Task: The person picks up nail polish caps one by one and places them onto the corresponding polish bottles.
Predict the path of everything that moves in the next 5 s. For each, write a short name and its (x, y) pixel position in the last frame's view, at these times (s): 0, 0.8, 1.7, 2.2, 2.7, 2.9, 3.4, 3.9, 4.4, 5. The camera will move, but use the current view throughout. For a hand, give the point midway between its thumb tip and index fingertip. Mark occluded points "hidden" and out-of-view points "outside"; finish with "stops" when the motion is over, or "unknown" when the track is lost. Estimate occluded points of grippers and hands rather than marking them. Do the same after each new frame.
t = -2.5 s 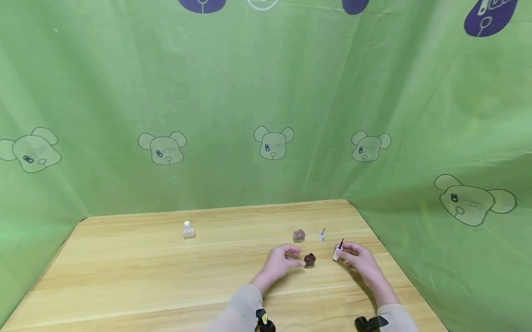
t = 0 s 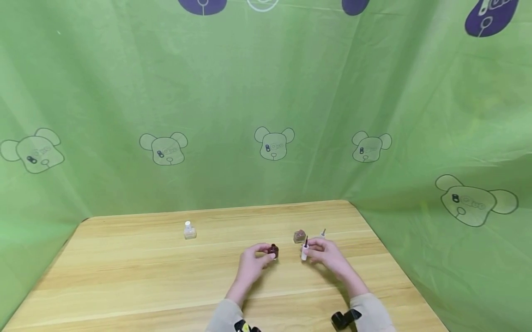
dark red nail polish bottle: (273, 252) (254, 244) (247, 243) (249, 243) (251, 244) (251, 244) (252, 246) (253, 247) (255, 248) (258, 250)
white cap with dark red brush: (305, 252) (285, 245) (272, 240) (276, 237) (277, 238) (278, 238) (277, 239) (277, 241) stops
left hand: (286, 250) (268, 242) (262, 241) (264, 241) (266, 243) (266, 243) (268, 244) (269, 245) (271, 247) (275, 249)
right hand: (316, 247) (296, 241) (282, 239) (285, 237) (285, 238) (285, 237) (286, 238) (284, 241) stops

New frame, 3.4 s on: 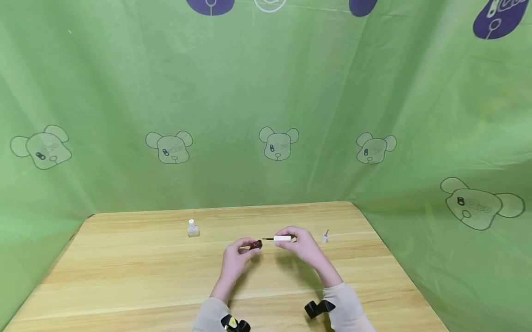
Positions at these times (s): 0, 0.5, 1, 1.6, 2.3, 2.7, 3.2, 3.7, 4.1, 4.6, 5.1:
dark red nail polish bottle: (255, 245) (256, 246) (258, 248) (261, 250) stops
white cap with dark red brush: (280, 239) (280, 241) (280, 242) (278, 243) (275, 245) (274, 243) (269, 239) stops
left hand: (271, 244) (272, 245) (274, 246) (277, 249) stops
right hand: (289, 238) (287, 241) (287, 242) (285, 243) (282, 247) (282, 240) (282, 233) (281, 234) (285, 237) (284, 229) (281, 234)

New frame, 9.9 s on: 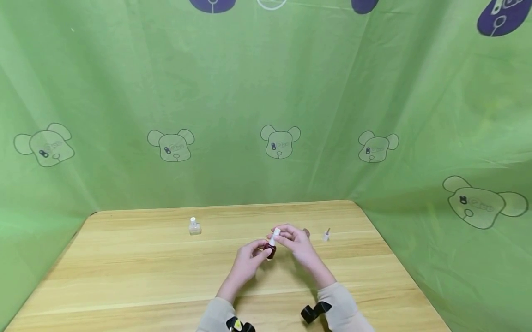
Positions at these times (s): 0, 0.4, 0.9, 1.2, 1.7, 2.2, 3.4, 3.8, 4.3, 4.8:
dark red nail polish bottle: (270, 251) (271, 252) (271, 250) (272, 252) (271, 252) (274, 253) (272, 253) (268, 247) (257, 237) (247, 229)
white cap with dark red brush: (274, 236) (276, 237) (273, 235) (275, 236) (275, 238) (277, 239) (275, 240) (273, 236) (261, 226) (250, 220)
left hand: (284, 245) (286, 247) (284, 244) (285, 246) (285, 247) (288, 248) (285, 248) (283, 245) (272, 235) (261, 227)
right hand: (286, 232) (289, 235) (286, 227) (286, 230) (288, 233) (287, 233) (285, 231) (288, 229) (304, 219) (327, 210)

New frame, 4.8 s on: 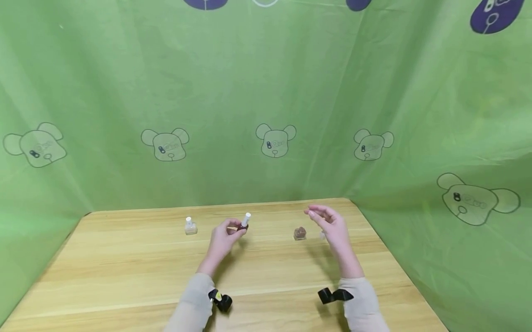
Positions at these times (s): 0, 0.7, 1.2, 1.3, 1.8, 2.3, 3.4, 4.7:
white cap with dark red brush: (246, 219) (240, 215) stops
left hand: (257, 226) (252, 221) (251, 220) (251, 221) (250, 221) (246, 221) (272, 234) (305, 231)
right hand: (322, 209) (346, 206) (352, 212) (351, 214) (347, 222) (340, 227) (334, 232) (335, 233)

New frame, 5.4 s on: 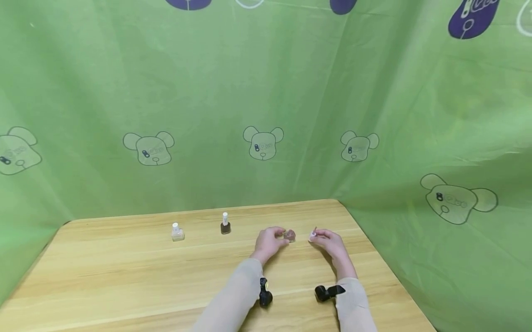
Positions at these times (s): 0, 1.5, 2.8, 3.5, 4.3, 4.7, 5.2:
dusty pink nail polish bottle: (289, 236) (277, 242) (248, 249) (238, 247) (242, 251) stops
white cap with pink brush: (313, 236) (312, 233) (282, 236) (265, 243) stops
left hand: (300, 235) (289, 240) (259, 248) (251, 245) (256, 249) stops
right hand: (324, 234) (323, 231) (293, 235) (276, 243) (273, 247) stops

